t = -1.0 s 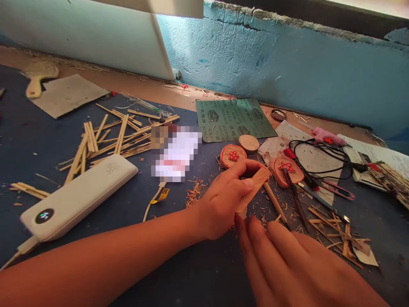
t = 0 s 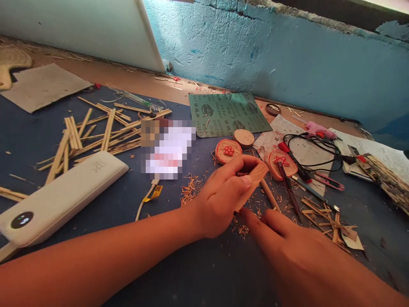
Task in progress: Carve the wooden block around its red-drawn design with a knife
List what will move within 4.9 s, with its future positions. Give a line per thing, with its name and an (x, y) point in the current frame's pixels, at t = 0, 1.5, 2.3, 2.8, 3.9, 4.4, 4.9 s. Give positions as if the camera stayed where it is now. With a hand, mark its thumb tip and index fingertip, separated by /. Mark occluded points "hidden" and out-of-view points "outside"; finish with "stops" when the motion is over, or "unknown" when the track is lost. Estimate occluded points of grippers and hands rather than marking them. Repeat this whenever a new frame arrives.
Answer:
square wooden block with red design: (252, 184) (249, 185) (242, 179) (242, 180) (249, 185) (248, 185) (240, 182)
carving knife with wooden handle: hidden (237, 217) (241, 210) (237, 211) (233, 211) (231, 208) hidden
left hand: (256, 177)/(266, 172) (252, 177)/(262, 170) (244, 172)/(257, 167) (246, 172)/(259, 166) (253, 179)/(263, 172) (252, 179)/(259, 171) (244, 168)/(254, 163)
right hand: (285, 251)/(244, 221) (284, 249)/(244, 224) (290, 246)/(254, 231) (277, 243)/(240, 214) (250, 252)/(238, 227) (264, 241)/(246, 233) unknown

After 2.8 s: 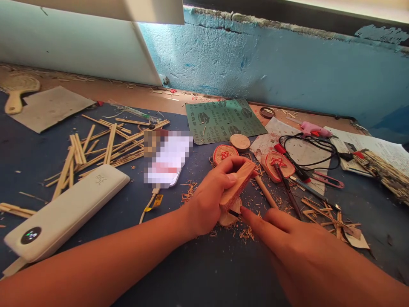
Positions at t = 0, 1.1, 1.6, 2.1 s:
square wooden block with red design: (238, 183) (245, 188) (244, 188) (236, 186)
left hand: (241, 176)/(253, 170) (247, 182)/(258, 174) (247, 182)/(255, 173) (238, 173)/(248, 167)
right hand: (278, 245)/(240, 218) (251, 256)/(239, 231) (265, 244)/(247, 237) unknown

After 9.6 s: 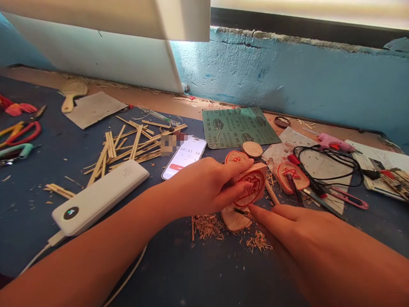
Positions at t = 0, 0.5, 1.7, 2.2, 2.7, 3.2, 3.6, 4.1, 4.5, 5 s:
square wooden block with red design: (249, 186) (261, 183) (238, 185) (239, 184) (239, 189) (237, 183) (236, 187) (239, 188) (235, 180) hidden
carving knife with wooden handle: hidden hidden (253, 213) (255, 216) (242, 219) (238, 214) (241, 216) (245, 218) (245, 216) (248, 217)
left hand: (247, 186)/(254, 165) (250, 195)/(260, 173) (246, 177)/(254, 174) (259, 185)/(258, 169) (256, 176)/(263, 162) (245, 174)/(251, 168) (251, 189)/(249, 188) (249, 190)/(249, 191) (247, 177)/(246, 183) (250, 189)/(250, 191)

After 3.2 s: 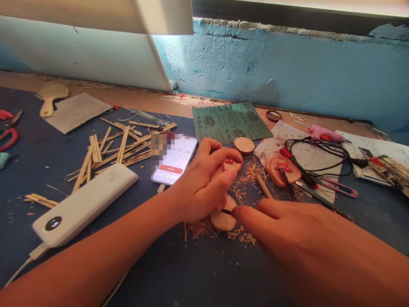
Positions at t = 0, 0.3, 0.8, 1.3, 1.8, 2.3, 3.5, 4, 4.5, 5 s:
carving knife with wooden handle: (229, 212) (232, 214) (237, 216) (238, 214) (240, 214) hidden (238, 203) hidden hidden hidden
left hand: (233, 171)/(241, 165) (240, 186)/(238, 185) (238, 188)/(238, 189) (236, 174)/(235, 181) (239, 186)/(239, 189) (240, 184)/(240, 188) (222, 167)/(242, 154) (226, 177)/(247, 162) (232, 177)/(256, 159) (226, 172)/(249, 164)
right hand: (286, 246)/(242, 228) (271, 241)/(244, 226) (273, 254)/(248, 247) (267, 241)/(251, 237) (257, 242)/(258, 250) (249, 222)/(259, 245) (242, 193)/(246, 199) (239, 216)/(238, 229) (240, 221)/(234, 231) (241, 231)/(233, 244)

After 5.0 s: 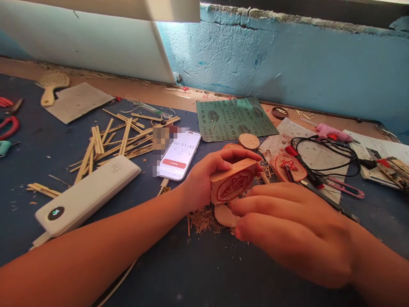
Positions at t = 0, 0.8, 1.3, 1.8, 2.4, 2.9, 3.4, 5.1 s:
square wooden block with red design: (233, 182) (230, 177) (230, 182) (228, 190) (247, 198) (275, 229) (250, 254) (303, 204)
carving knife with wooden handle: hidden hidden hidden (236, 188) (287, 221) (329, 248) (301, 267) (348, 212)
plain oval wood slice: (225, 214) (225, 214) (225, 214) (225, 214) (225, 214) (225, 214) (225, 214) (259, 217)
left hand: (233, 167)/(258, 160) (231, 157)/(252, 152) (233, 160)/(247, 152) (244, 161)/(236, 172) (255, 167)/(246, 169) (256, 165)/(246, 177) (252, 164)/(245, 177) (268, 249)/(262, 202)
right hand: (250, 228)/(240, 240) (243, 208)/(246, 216) (244, 168)/(241, 161) (226, 138)/(215, 147) (258, 198)/(253, 178) (292, 234)/(291, 230) (273, 260)/(278, 264) (314, 212)/(310, 200)

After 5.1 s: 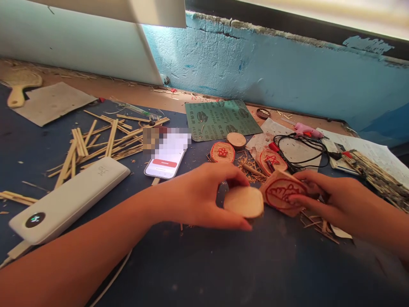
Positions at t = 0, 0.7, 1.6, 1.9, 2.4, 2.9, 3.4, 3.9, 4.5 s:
square wooden block with red design: (284, 193) (232, 176) (235, 199) (237, 202) (234, 196) (236, 188) (236, 188) (233, 192) (227, 190)
carving knife with wooden handle: (318, 194) hidden (262, 189) (314, 146) (266, 191) (255, 196) (259, 203) stops
left hand: (252, 230)/(247, 191) outside (235, 222)/(241, 170) (247, 242)/(243, 174) (233, 225)/(237, 170) (230, 220)/(237, 169) (223, 219)/(244, 177) (224, 215)/(238, 176) (228, 216)/(234, 171)
right hand: (293, 198)/(290, 189) (240, 181)/(242, 177) (238, 199)/(236, 187) (281, 147)/(264, 165) (268, 192)/(270, 193) (268, 201)/(246, 197) (268, 209)/(247, 210) (272, 208)/(254, 211) (276, 206)/(259, 217)

